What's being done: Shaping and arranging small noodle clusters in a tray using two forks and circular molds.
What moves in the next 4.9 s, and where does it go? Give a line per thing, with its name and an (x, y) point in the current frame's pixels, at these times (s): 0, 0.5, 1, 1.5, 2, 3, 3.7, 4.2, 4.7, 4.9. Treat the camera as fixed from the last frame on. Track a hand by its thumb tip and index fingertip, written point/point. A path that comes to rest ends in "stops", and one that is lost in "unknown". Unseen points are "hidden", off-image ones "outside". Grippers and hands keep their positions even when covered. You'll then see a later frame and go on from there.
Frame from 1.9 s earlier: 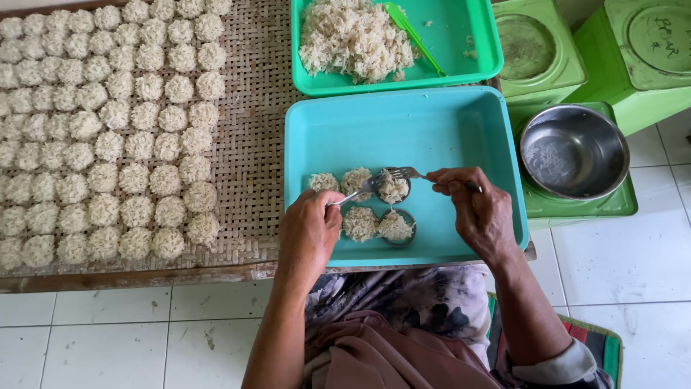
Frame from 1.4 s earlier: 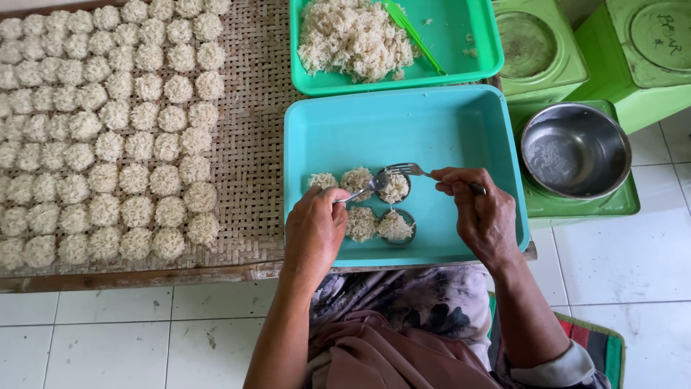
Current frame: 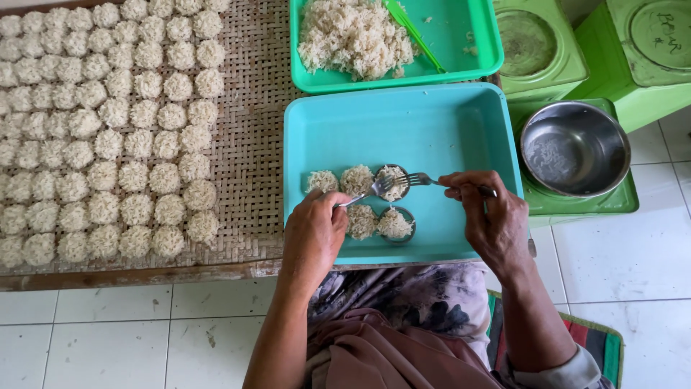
shiny metal fork: (362, 196) (363, 195) (363, 194) (364, 194) (345, 195) (351, 196) (350, 197) (350, 200) (357, 203) (352, 199)
darker metal fork: (443, 184) (425, 179) (439, 182) (439, 180) (439, 183) (425, 182) (425, 185) (444, 189) (451, 188) (436, 203)
right hand: (464, 180)/(451, 183) (442, 177)/(430, 182) (465, 180)/(449, 185) (462, 179)/(449, 184) (459, 185)/(447, 187) (447, 182)/(437, 186) (448, 183)/(436, 188) (470, 187)/(449, 201) (481, 189)/(467, 191) (458, 202)/(446, 205)

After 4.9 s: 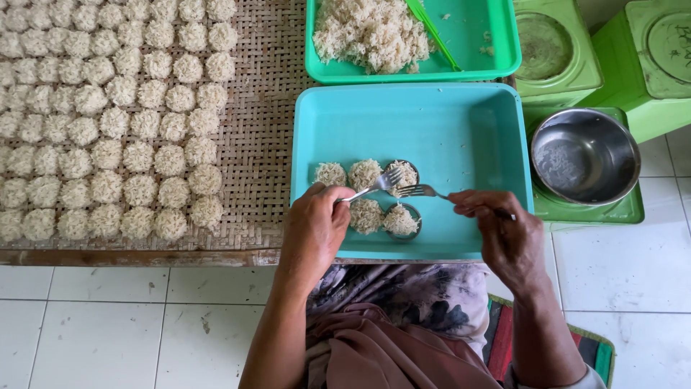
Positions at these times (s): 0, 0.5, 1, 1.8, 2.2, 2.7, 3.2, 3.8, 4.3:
shiny metal fork: (365, 190) (363, 202) (364, 201) (369, 200) (362, 193) (350, 191) (363, 207) (360, 206) (340, 202)
darker metal fork: (451, 200) (450, 186) (440, 194) (449, 184) (453, 183) (439, 194) (442, 193) (445, 194) (435, 186)
left hand: (341, 202)/(350, 194) (345, 217)/(350, 208) (342, 215)/(350, 207) (352, 214)/(358, 206) (344, 206)/(350, 199) (329, 204)/(337, 194) (344, 218)/(350, 210) (341, 219)/(347, 211) (316, 215)/(325, 205)
right hand: (474, 199)/(461, 202) (481, 184)/(464, 189) (460, 194)/(449, 196) (474, 187)/(460, 189) (477, 186)/(463, 188) (458, 196)/(447, 198) (462, 196)/(449, 198) (474, 196)/(459, 199) (457, 188)/(447, 190)

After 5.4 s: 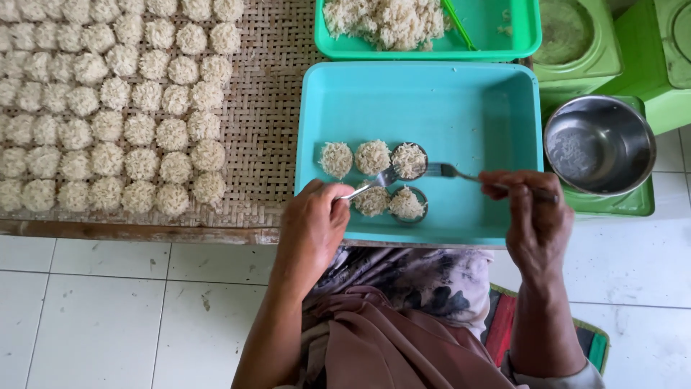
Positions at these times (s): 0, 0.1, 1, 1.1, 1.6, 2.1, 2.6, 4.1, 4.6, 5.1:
shiny metal fork: (364, 188) (362, 199) (373, 211) (374, 210) (379, 208) (387, 211) (382, 209) (372, 205) (367, 208) (376, 209)
darker metal fork: (484, 182) (480, 201) (461, 207) (455, 205) (465, 211) (470, 207) (484, 193) (491, 192) (484, 201) (481, 207)
left hand: (349, 209)/(349, 196) (345, 222)/(348, 204) (355, 225)/(361, 216) (355, 226)/(362, 216) (359, 222)/(366, 213) (365, 225)/(373, 216) (363, 225)/(364, 214) (355, 223)/(357, 206) (349, 226)/(353, 213) (359, 226)/(360, 210)
right hand: (515, 185)/(510, 179) (512, 203)/(503, 198) (484, 206)/(467, 209) (478, 204)/(466, 206) (484, 210)/(474, 212) (497, 202)/(483, 209) (519, 185)/(514, 176) (533, 190)/(532, 179) (511, 200)/(509, 192) (502, 214)/(498, 206)

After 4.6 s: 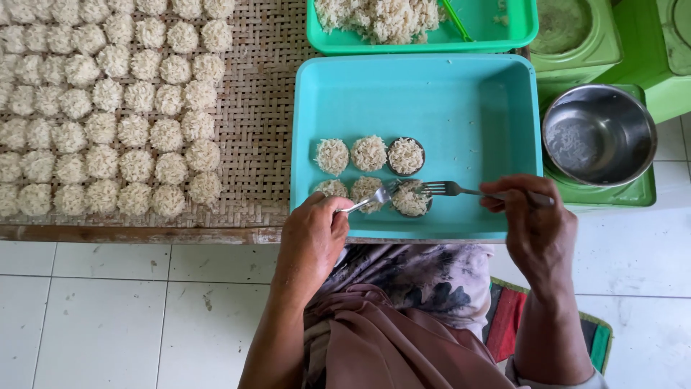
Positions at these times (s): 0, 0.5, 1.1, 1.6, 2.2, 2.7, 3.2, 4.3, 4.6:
shiny metal fork: (362, 202) (371, 203) (373, 197) (365, 206) (379, 205) (380, 203) (356, 217) (367, 214) (372, 212)
darker metal fork: (482, 193) (478, 199) (486, 202) (479, 198) (476, 199) (480, 200) (463, 206) (475, 204) (470, 209)
left hand: (344, 221)/(348, 207) (353, 221)/(355, 204) (353, 214)/(355, 200) (345, 224)/(348, 210) (360, 217)/(368, 207) (356, 214)/(367, 205) (339, 229)/(347, 218) (346, 228)/(353, 218) (350, 227)/(358, 216)
right hand: (508, 192)/(506, 184) (499, 207)/(495, 199) (521, 218)/(512, 209) (500, 201)/(496, 196) (500, 197)/(489, 201) (504, 202)/(489, 202) (488, 208)/(475, 209) (498, 211)/(486, 213) (494, 215)/(480, 216)

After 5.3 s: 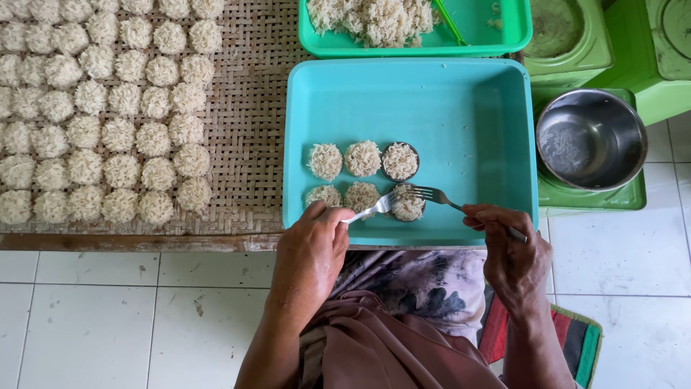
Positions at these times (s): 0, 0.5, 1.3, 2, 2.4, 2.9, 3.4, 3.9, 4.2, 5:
darker metal fork: (464, 211) (458, 206) (477, 209) (460, 207) (448, 211) (467, 219) (458, 216) (462, 225) (457, 212) (454, 207)
left hand: (342, 225)/(350, 216) (350, 226)/(359, 216) (352, 228)/(355, 218) (341, 225)/(349, 215) (345, 228)/(354, 217) (342, 229)/(351, 216) (346, 229)/(354, 219) (336, 238)/(337, 224) (336, 238)/(342, 226) (340, 231)/(348, 224)
right hand: (489, 214)/(477, 216) (480, 210)/(466, 213) (504, 222)/(501, 214) (487, 210)/(473, 212) (474, 214)/(462, 218) (499, 217)/(483, 219) (488, 214)/(473, 216) (490, 232)/(486, 229) (485, 210)/(470, 210) (483, 204)/(469, 210)

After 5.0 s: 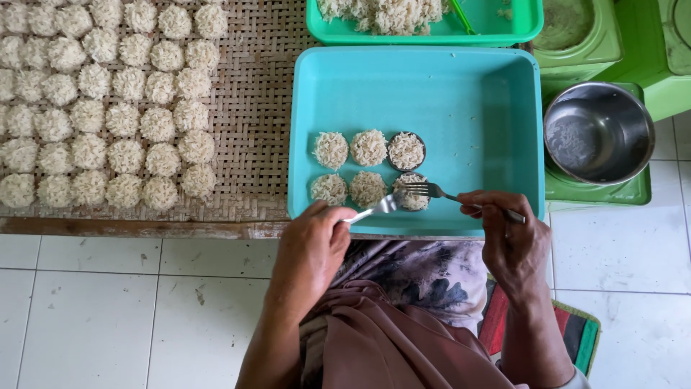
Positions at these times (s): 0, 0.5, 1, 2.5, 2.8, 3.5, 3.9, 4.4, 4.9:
shiny metal fork: (368, 212) (341, 209) (351, 225) (372, 217) (370, 215) (371, 215) (371, 215) (344, 214) (339, 212)
darker metal fork: (460, 200) (431, 217) (435, 215) (456, 201) (466, 205) (474, 214) (464, 209) (443, 196) (460, 198)
left hand: (343, 223)/(351, 216) (320, 225)/(327, 214) (328, 240)/(335, 231) (351, 234)/(354, 225) (350, 228)/(358, 220) (347, 227)/(357, 219) (351, 230)/(360, 221) (323, 231)/(332, 220) (319, 228)/(326, 217)
right hand: (490, 197)/(476, 203) (443, 222)/(429, 221) (449, 221)/(434, 222) (477, 213)/(473, 211) (489, 209)/(475, 210) (496, 215)/(483, 217) (490, 212)/(476, 214) (464, 193)/(451, 193) (484, 194)/(467, 199)

